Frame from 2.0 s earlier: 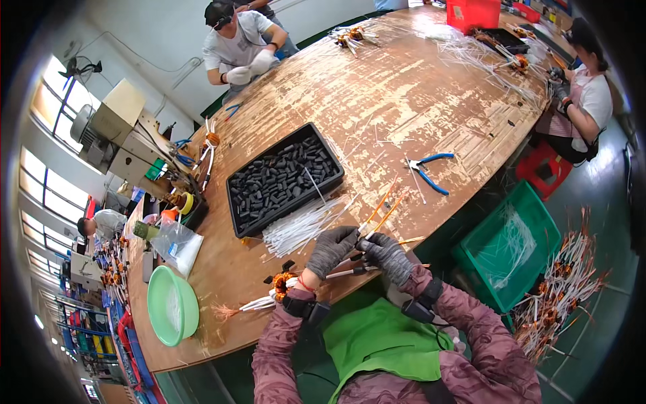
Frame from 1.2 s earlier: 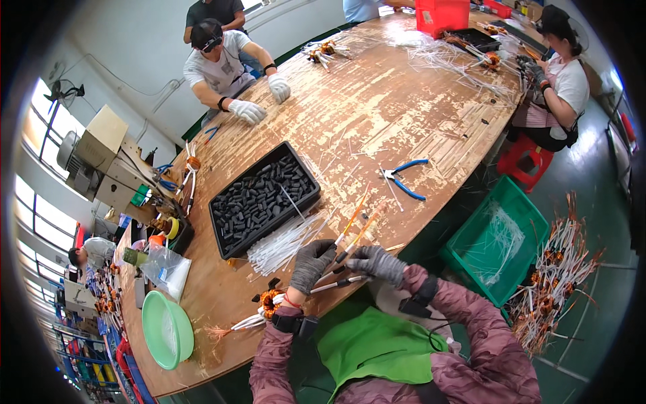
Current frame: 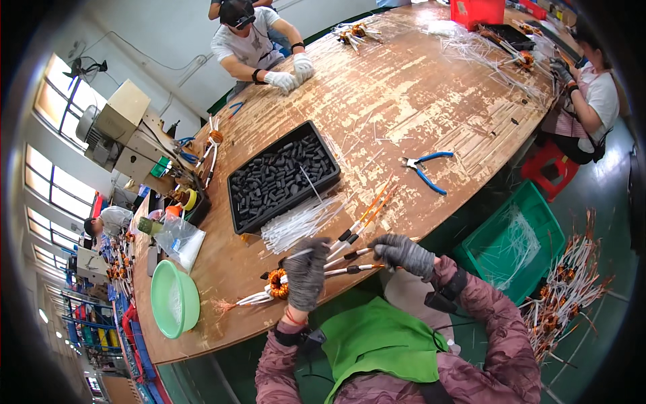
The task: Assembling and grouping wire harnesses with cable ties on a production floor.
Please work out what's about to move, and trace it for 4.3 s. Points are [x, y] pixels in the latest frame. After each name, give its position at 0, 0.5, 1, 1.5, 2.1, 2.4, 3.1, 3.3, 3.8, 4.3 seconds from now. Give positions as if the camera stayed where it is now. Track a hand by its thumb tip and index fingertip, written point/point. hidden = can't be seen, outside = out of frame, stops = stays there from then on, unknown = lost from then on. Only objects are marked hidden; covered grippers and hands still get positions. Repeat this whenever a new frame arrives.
white cable tie: [305, 251] [338, 225] [337, 226] [341, 214] [359, 243] [360, 244] [370, 261] stops
left hand: [325, 247]/[327, 242] [354, 227]/[353, 225] [345, 230]/[352, 227] [349, 226]/[352, 224] [349, 241]/[351, 232] [351, 242]/[353, 234] [364, 255]/[368, 242] [362, 253]/[359, 238] [360, 252]/[357, 246] [363, 251]/[361, 244]
right hand: [375, 256]/[368, 251] [366, 237]/[359, 230] [369, 235]/[359, 241] [364, 246]/[359, 249] [371, 245]/[360, 249] [372, 244]/[362, 250] [372, 279]/[378, 283] [380, 277]/[384, 283] stops

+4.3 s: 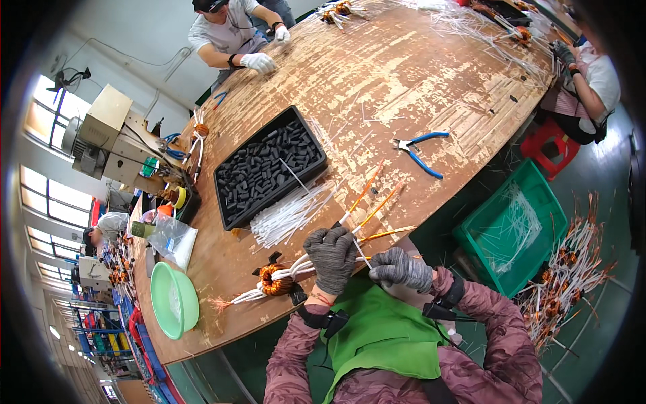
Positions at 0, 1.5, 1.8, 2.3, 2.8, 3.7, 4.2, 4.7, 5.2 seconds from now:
wire harness with copper coil and white leads: [298, 271] [301, 267] [305, 260] [306, 259] [307, 255] [293, 269] stops
white cable tie: [294, 175] [298, 197] [317, 200] [323, 201] [322, 198] [342, 224] [346, 225] [348, 228] [340, 222]
left hand: [354, 243]/[350, 236] [291, 187]/[297, 197] [309, 190]/[314, 194] [316, 192]/[320, 194] [313, 189]/[319, 192] [326, 222]/[335, 212] [339, 224]/[341, 214] [340, 227]/[340, 217] [331, 216]/[331, 207]
right hand: [371, 276]/[378, 279] [365, 220]/[363, 223] [360, 224]/[362, 226] [353, 223]/[362, 233] [351, 215]/[348, 223] [350, 220]/[350, 232] [354, 222]/[356, 230] stops

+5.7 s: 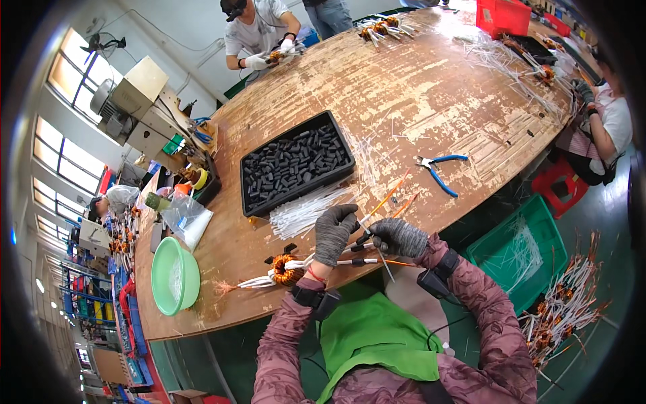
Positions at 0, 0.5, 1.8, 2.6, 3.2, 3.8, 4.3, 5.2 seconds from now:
white cable tie: [364, 228] [367, 227] [371, 240] [371, 239] [376, 240] [382, 240] stops
left hand: [353, 217]/[355, 210] [362, 230]/[364, 222] [362, 233]/[358, 223] [361, 232]/[355, 221] [344, 235]/[338, 223] [299, 233]/[298, 230] [312, 232]/[306, 229] [337, 263]/[337, 258]
right hand: [374, 228]/[370, 236] [375, 229]/[369, 235] [382, 256]/[380, 260] [382, 260]/[380, 263] [425, 206]/[418, 204] [442, 177]/[439, 174] [453, 187]/[450, 185] [352, 247]/[338, 241]

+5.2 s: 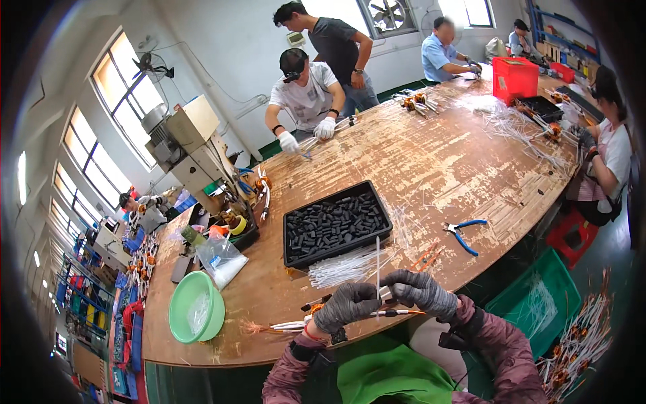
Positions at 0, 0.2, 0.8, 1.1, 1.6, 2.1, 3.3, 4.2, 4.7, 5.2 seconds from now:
white cable tie: [378, 271] [384, 285] [376, 289] [365, 296] [367, 273] [362, 275] [389, 284] [391, 287] [395, 290] [399, 294]
left hand: [380, 306]/[379, 303] [387, 314]/[390, 307] [381, 314]/[383, 301] [370, 309]/[371, 302] [357, 279]/[361, 279] [363, 290]/[365, 290] [385, 295]/[387, 289] [385, 300]/[384, 293] [395, 314]/[397, 303] [377, 301]/[377, 291]
right hand: [396, 292]/[383, 288] [393, 297]/[379, 296] [387, 312]/[385, 308] [383, 326]/[381, 315] [401, 320]/[392, 318] [399, 307]/[386, 313] [398, 300]/[389, 302] [401, 305]/[389, 308] [400, 315]/[395, 316] [402, 335]/[400, 340]

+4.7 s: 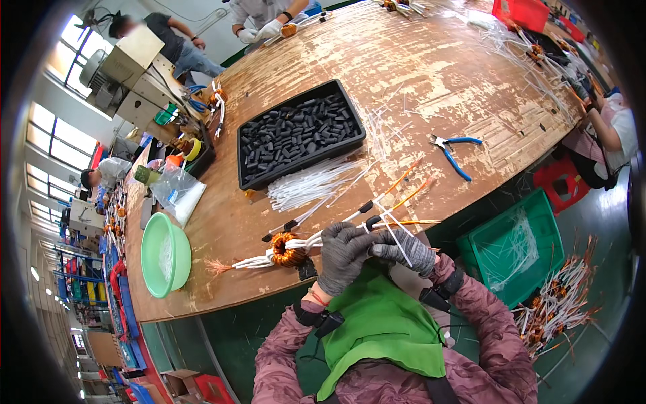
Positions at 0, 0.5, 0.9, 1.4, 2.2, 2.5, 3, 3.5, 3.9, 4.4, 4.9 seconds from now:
white cable tie: [368, 235] [374, 243] [379, 244] [385, 242] [376, 263] stops
white cable tie: hidden hidden hidden hidden [323, 261] [281, 248] [304, 191] [319, 197] [331, 201] [345, 207] [343, 202]
left hand: [370, 249]/[372, 236] [347, 231]/[348, 219] [327, 208]/[322, 205] [322, 243]/[319, 239] [330, 281]/[333, 267] [290, 252]/[294, 246] [306, 191]/[310, 192] [338, 196]/[343, 201] [333, 197]/[341, 200] [339, 200]/[347, 201] [342, 207]/[349, 199]
right hand: [376, 250]/[370, 249] [379, 276]/[376, 279] [396, 280]/[395, 282] [379, 291]/[373, 290] [343, 288]/[347, 280] [350, 252]/[350, 250] [377, 327]/[362, 323] [363, 242]/[358, 230] [363, 222]/[359, 209] [364, 223]/[360, 230] [373, 222]/[362, 225]

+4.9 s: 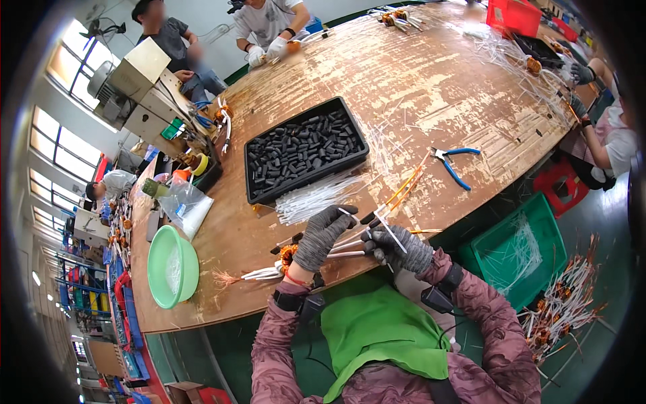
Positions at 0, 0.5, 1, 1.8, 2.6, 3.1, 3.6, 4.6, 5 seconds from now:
blue-handled cutting pliers: [449, 159] [449, 159] [449, 159] [449, 159] [449, 159] [462, 157] [414, 210] [395, 217] [414, 202]
white cable tie: [391, 233] [391, 233] [391, 233] [391, 233] [373, 221] [364, 215] [355, 208] [345, 191] [342, 196]
white cable tie: hidden hidden hidden hidden hidden [369, 193] [359, 186] [354, 180] [350, 179]
white cable tie: [390, 266] [390, 266] [390, 266] [390, 266] [390, 266] hidden hidden [375, 225] [379, 226]
white cable tie: [349, 215] [358, 229] [363, 234] [364, 233] [390, 260] hidden hidden hidden hidden
left hand: [349, 219]/[355, 212] [347, 227]/[347, 219] [351, 229]/[350, 222] [364, 252]/[369, 238] [386, 249]/[393, 217] [380, 209]/[381, 211] [370, 199]/[378, 207] [371, 216]/[371, 202] [360, 191]/[370, 200]
right hand: [378, 234]/[368, 237] [373, 239]/[365, 241] [375, 238]/[362, 241] [371, 249]/[369, 253] [465, 181]/[473, 149] [460, 169]/[468, 154] [424, 221]/[419, 191] [404, 222]/[395, 206] [427, 207]/[419, 183]

